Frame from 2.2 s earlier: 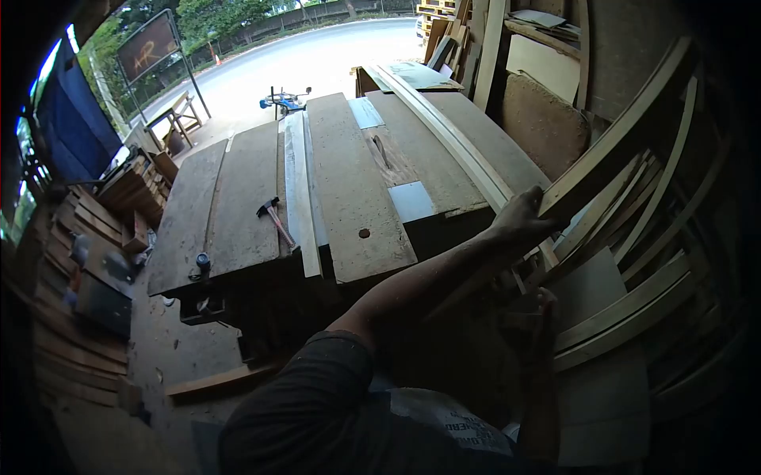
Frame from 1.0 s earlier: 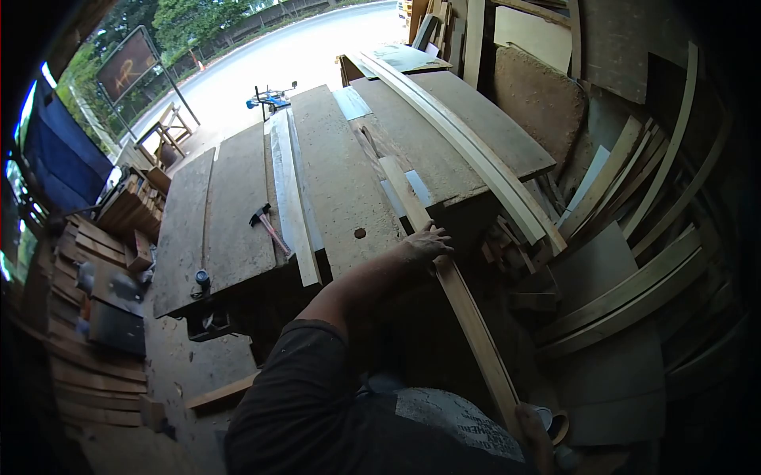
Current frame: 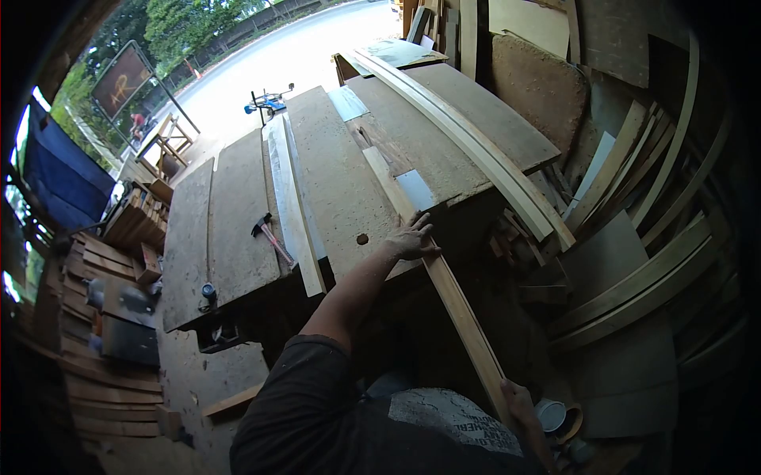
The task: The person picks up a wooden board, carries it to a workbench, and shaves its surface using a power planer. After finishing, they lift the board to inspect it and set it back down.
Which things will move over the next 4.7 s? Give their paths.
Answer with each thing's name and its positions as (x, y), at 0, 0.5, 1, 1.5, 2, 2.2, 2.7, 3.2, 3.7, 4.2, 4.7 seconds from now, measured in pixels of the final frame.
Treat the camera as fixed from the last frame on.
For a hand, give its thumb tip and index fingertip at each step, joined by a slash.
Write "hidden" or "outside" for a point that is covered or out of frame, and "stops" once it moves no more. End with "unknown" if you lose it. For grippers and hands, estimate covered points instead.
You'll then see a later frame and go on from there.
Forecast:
thick pale wooden board: (424, 246) (418, 234) (409, 220) (404, 212) (396, 200) (393, 194) (389, 189) (387, 182) (385, 180) (384, 176) (380, 169)
left hand: (438, 254)/(429, 226) (450, 276)/(426, 246) (438, 258)/(416, 229) unknown
right hand: (504, 382)/(502, 380) (496, 362)/(494, 362) (485, 341)/(484, 344) (479, 329)/(478, 333) (472, 316)/(472, 322) (469, 309)/(470, 317) (459, 292)/(461, 300) (452, 277)/(454, 285) (454, 279)/(455, 287) (451, 274)/(452, 282) (443, 259)/(444, 269)

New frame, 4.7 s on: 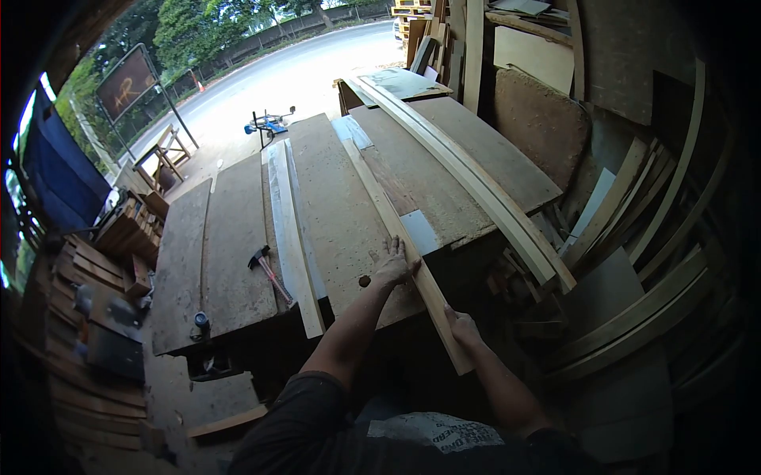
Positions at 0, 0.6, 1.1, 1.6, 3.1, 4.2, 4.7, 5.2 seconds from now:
thick pale wooden board: (386, 210) (380, 203) (378, 198) (349, 206) (318, 247) (325, 307) (333, 296) (318, 298)
thin wooden offcut strip: hidden hidden (390, 199) (427, 199) (240, 129) hidden hidden hidden
left hand: (419, 262)/(399, 239) (426, 277)/(409, 254) (413, 242)/(407, 251) (369, 249)/(370, 253) (369, 326)/(375, 323) (308, 321)/(365, 312) (328, 313)/(369, 290) (277, 306)/(356, 293)
right hand: (448, 306)/(447, 314) (437, 287)/(439, 298) (420, 247)/(421, 264) (473, 308)/(472, 312) (371, 384)/(379, 353) (420, 362)/(375, 305) (424, 346)/(382, 290) (398, 358)/(360, 299)

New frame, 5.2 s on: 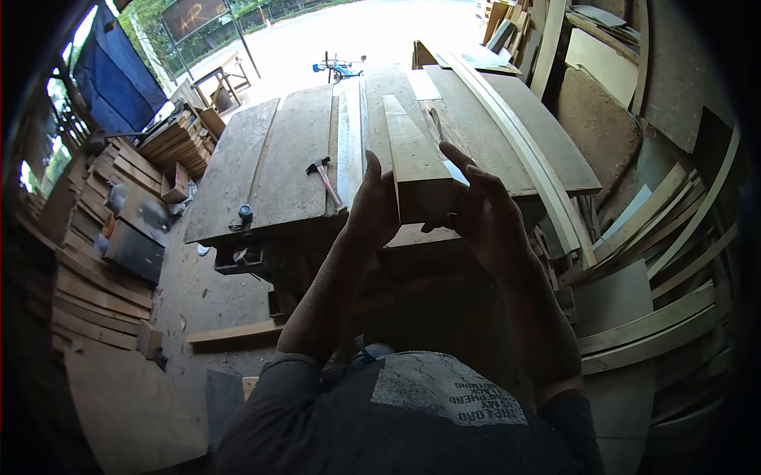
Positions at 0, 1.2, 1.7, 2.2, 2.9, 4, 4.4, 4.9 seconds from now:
thick pale wooden board: (408, 142) (450, 219) (488, 267) (487, 256) (488, 249) (419, 207) (382, 172) (350, 163)
pale wooden batten: (354, 142) (354, 142) (354, 142) (354, 142) (354, 142) (354, 142) (356, 158) (350, 173)
left hand: (366, 152)/(427, 165) (448, 248)/(447, 256) (495, 270)/(486, 279) (481, 254)/(480, 267) (481, 253)/(482, 264) (360, 203)/(341, 198) (361, 229)/(358, 238) (359, 265)/(373, 287)
right hand: (472, 166)/(441, 148) (500, 339)/(496, 344) (513, 416)/(512, 428) (517, 393)/(511, 405) (516, 391)/(512, 400) (453, 362)/(463, 366) (398, 294)/(414, 297) (361, 265)/(380, 265)

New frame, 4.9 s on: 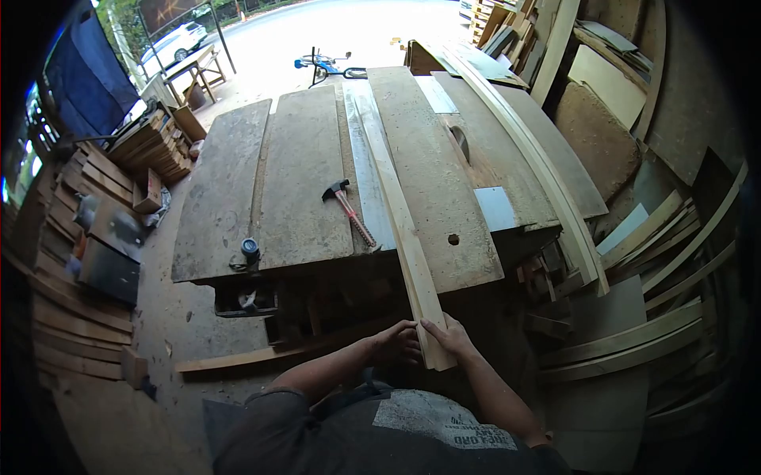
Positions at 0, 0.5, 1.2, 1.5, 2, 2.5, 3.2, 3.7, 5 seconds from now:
thick pale wooden board: (396, 202) (436, 227) (487, 199) (546, 175) (543, 198) (546, 198) (603, 373) outside outside
pale wooden batten: (388, 208) (437, 238) (458, 193) (505, 173) (507, 201) (496, 199) (587, 333) outside outside
left hand: (416, 323)/(428, 341) (386, 207)/(410, 224) (472, 155)/(471, 143) (555, 158)/(533, 127) (546, 126)/(523, 100) (560, 115)/(538, 89) (662, 276)/(675, 279) unknown
right hand: (422, 325)/(433, 318) (480, 363)/(492, 329) (621, 293)/(620, 286) (604, 250)/(603, 249) (552, 245)/(550, 244) (593, 272)/(589, 270) outside outside unknown

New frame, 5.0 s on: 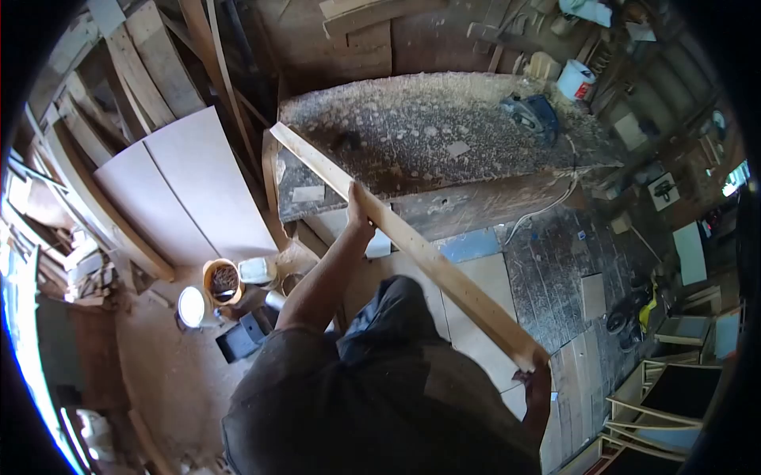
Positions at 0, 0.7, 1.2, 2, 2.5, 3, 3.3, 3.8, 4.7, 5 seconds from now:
thick pale wooden board: (388, 222) (411, 127) (500, 138) (597, 100) (632, 83) (622, 85) (573, 111) (523, 121) stops
pale wooden batten: (385, 229) (405, 142) (441, 139) stops
blue power planer: (531, 115) (531, 115) (531, 115) (531, 115) (531, 115) (531, 115) (532, 118) (565, 117) (595, 136) (605, 137)
left hand: (349, 184)/(364, 194) (380, 143)/(373, 151) (525, 153)/(506, 164) (591, 127)/(581, 122) (617, 98)/(606, 87) (617, 100)/(601, 92) (593, 142)/(575, 144) (567, 152)/(546, 158) (538, 131)/(519, 133) (545, 129)/(530, 126)
right hand: (534, 359)/(527, 355) (513, 146)/(509, 152) (573, 157)/(566, 160) (612, 126)/(602, 131) (628, 98)/(621, 98) (617, 104)/(608, 104) (552, 118)/(547, 108) (576, 104)/(575, 106) (608, 129)/(607, 133) (616, 129)/(613, 133)

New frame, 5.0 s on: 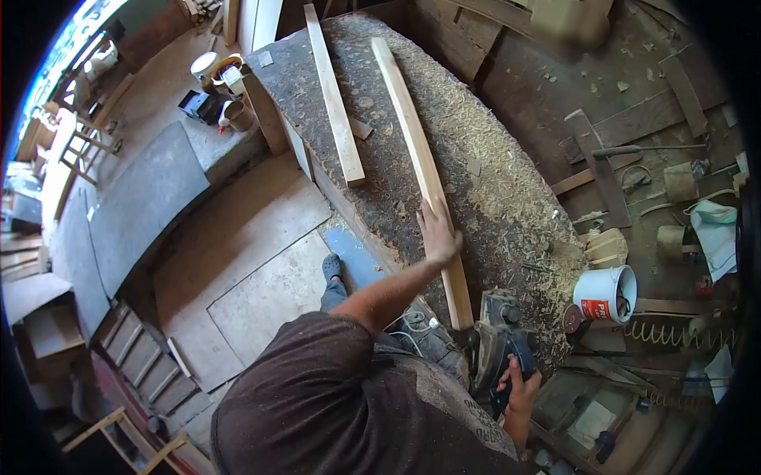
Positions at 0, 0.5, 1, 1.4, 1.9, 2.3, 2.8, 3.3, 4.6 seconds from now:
thick pale wooden board: (424, 169) (442, 187) (442, 189) (442, 183) (441, 181) (435, 169) (435, 166) (430, 136) (415, 100)
blue power planer: (499, 347) (507, 362) (488, 344) (478, 300) (449, 194) (468, 265) (467, 258) (431, 134) (396, 37)
left hand: (455, 232)/(433, 197) (460, 214)/(438, 184) (453, 186)/(440, 154) (456, 183)/(439, 153) (434, 120)/(427, 122) (443, 150)/(434, 134) (435, 145)/(429, 146) (418, 208)/(423, 204) (435, 225)/(451, 226)
right hand: (514, 358)/(508, 359) (516, 376)/(511, 377) (494, 363)/(493, 366) (485, 313)/(485, 322) (448, 169)/(455, 194) (472, 262)/(477, 275) (471, 260)/(473, 278) (428, 110)/(438, 132) (400, 4)/(398, 21)

